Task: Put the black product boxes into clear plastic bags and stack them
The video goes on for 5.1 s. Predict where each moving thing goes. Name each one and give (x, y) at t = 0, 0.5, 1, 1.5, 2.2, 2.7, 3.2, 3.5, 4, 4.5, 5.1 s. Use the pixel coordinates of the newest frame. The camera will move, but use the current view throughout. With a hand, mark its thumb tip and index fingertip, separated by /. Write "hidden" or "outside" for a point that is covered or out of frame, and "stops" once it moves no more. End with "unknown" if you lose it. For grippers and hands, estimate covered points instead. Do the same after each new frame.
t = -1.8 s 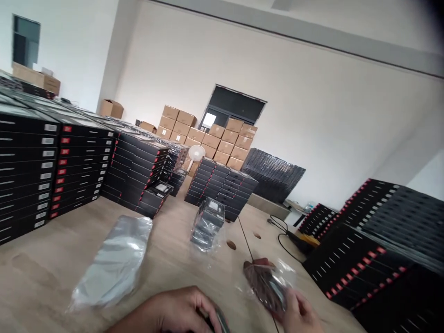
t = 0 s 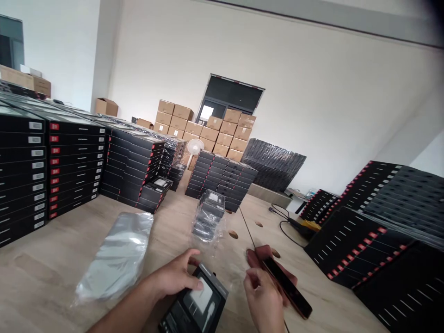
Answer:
black product box: (201, 301) (208, 313) (206, 302) (207, 295) (208, 294) (205, 291) (215, 280) (216, 277) (217, 279) (215, 280) (238, 272)
clear plastic bag: (225, 262) (220, 263) (215, 256) (217, 251) (218, 251) (213, 248) (228, 240) (224, 254) (223, 248) (216, 275) (236, 280)
left hand: (200, 288)/(203, 256) (205, 302)/(205, 276) (204, 284)/(209, 268) (202, 271)/(207, 258) (201, 268)/(205, 254) (200, 264)/(206, 259) (209, 259)/(209, 252) (211, 264)/(211, 251) (204, 290)/(204, 269) (193, 307)/(198, 286) (213, 294)/(214, 259)
right hand: (249, 273)/(248, 274) (223, 274)/(223, 287) (224, 280)/(225, 289) (233, 281)/(233, 289) (234, 286)/(232, 288) (227, 275)/(228, 279) (248, 270)/(249, 263) (235, 277)/(238, 259) (217, 293)/(216, 274) (220, 289)/(218, 275) (250, 266)/(246, 254)

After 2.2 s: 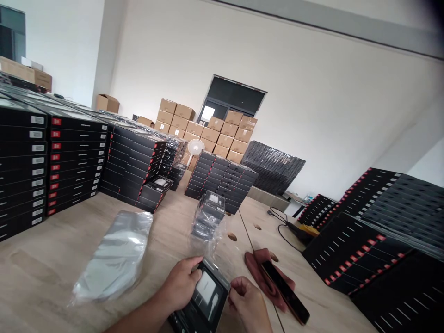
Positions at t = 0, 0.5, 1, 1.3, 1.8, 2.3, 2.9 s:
black product box: (206, 297) (203, 294) (214, 283) (216, 281) (216, 282) (214, 283) (237, 275)
clear plastic bag: (218, 253) (213, 251) (229, 244) (225, 258) (223, 251) (216, 279) (236, 285)
left hand: (200, 271)/(203, 256) (199, 266)/(205, 261) (209, 262)/(209, 255) (211, 268)/(211, 254) (203, 294)/(204, 272) (191, 310)/(197, 289) (212, 299)/(214, 262)
right hand: (232, 290)/(230, 291) (226, 278)/(226, 282) (248, 275)/(248, 267) (235, 281)/(237, 263) (216, 297)/(215, 277) (219, 293)/(217, 278) (250, 271)/(245, 258)

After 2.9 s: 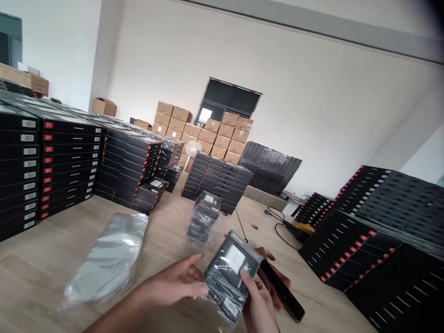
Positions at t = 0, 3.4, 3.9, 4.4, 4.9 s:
black product box: (232, 274) (212, 199) stops
clear plastic bag: (229, 282) (211, 206) stops
black product box: hidden hidden hidden (204, 309) (189, 312)
clear plastic bag: hidden (112, 251) (171, 237) (188, 255) (208, 275)
right hand: (243, 268)/(240, 256) (115, 250)/(115, 252) (189, 234)/(190, 240) unknown

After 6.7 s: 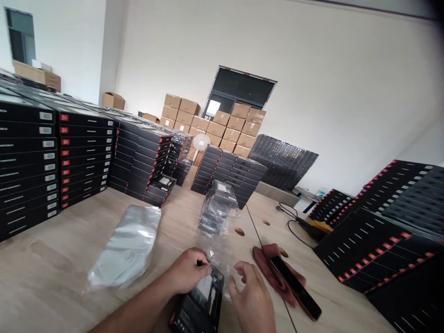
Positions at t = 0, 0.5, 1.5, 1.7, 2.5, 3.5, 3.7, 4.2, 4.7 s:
black product box: (203, 298) (207, 300) (212, 305) (212, 303) (213, 302) (212, 299) (209, 294) (213, 298) (209, 292)
clear plastic bag: (218, 259) (227, 259) (219, 258) (217, 255) (216, 254) (219, 255) stops
left hand: (210, 270)/(210, 273) (209, 276)/(211, 258) (212, 289)/(210, 266) (212, 286)/(212, 269) (213, 284)/(214, 269) (211, 282)/(211, 267) (208, 273)/(209, 261) (209, 276)/(210, 266) (207, 268)/(210, 257)
right hand: (233, 277)/(231, 269) (259, 269)/(256, 268) (227, 272)/(223, 270) (228, 274)/(223, 268) (228, 273)/(224, 268) (236, 273)/(232, 273) (235, 276)/(235, 275) (239, 267)/(241, 271) (236, 273)/(237, 284)

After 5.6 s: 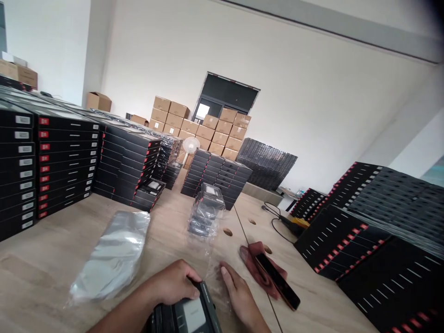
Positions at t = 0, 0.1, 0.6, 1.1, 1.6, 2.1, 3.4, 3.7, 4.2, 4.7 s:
black product box: (196, 313) (196, 311) (197, 307) (197, 310) (197, 298) (196, 293) (195, 284) (211, 273) (212, 282) (212, 284)
clear plastic bag: (210, 262) (209, 261) (204, 256) (209, 256) (211, 254) (212, 252) (208, 242) (223, 247) (219, 249) (213, 279)
left hand: (197, 295)/(203, 286) (197, 293)/(202, 282) (196, 289)/(198, 270) (197, 295)/(198, 262) (197, 279)/(199, 264) (197, 269)/(198, 257) (193, 253)/(196, 248) (206, 256)/(204, 246) (184, 304)/(190, 282) (189, 311)/(196, 292)
right hand: (223, 267)/(219, 262) (224, 270)/(221, 262) (219, 275)/(216, 280) (218, 274)/(215, 280) (217, 275)/(215, 280) (222, 272)/(224, 281) (219, 267)/(219, 272) (233, 270)/(237, 274) (221, 297)/(216, 275) (217, 299)/(215, 276)

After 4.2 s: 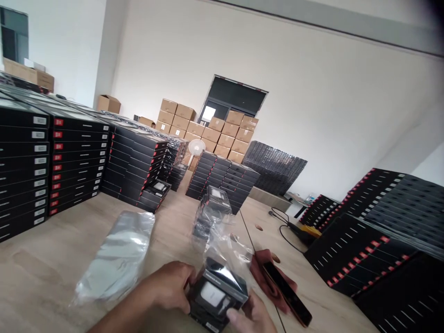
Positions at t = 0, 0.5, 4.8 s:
black product box: (218, 291) (219, 294) (216, 194)
clear plastic bag: (225, 257) (219, 289) (215, 207)
left hand: (188, 313)/(195, 290) (193, 321)/(200, 301) unknown
right hand: (227, 309)/(222, 284) (223, 311)/(222, 285) (120, 251)/(118, 254)

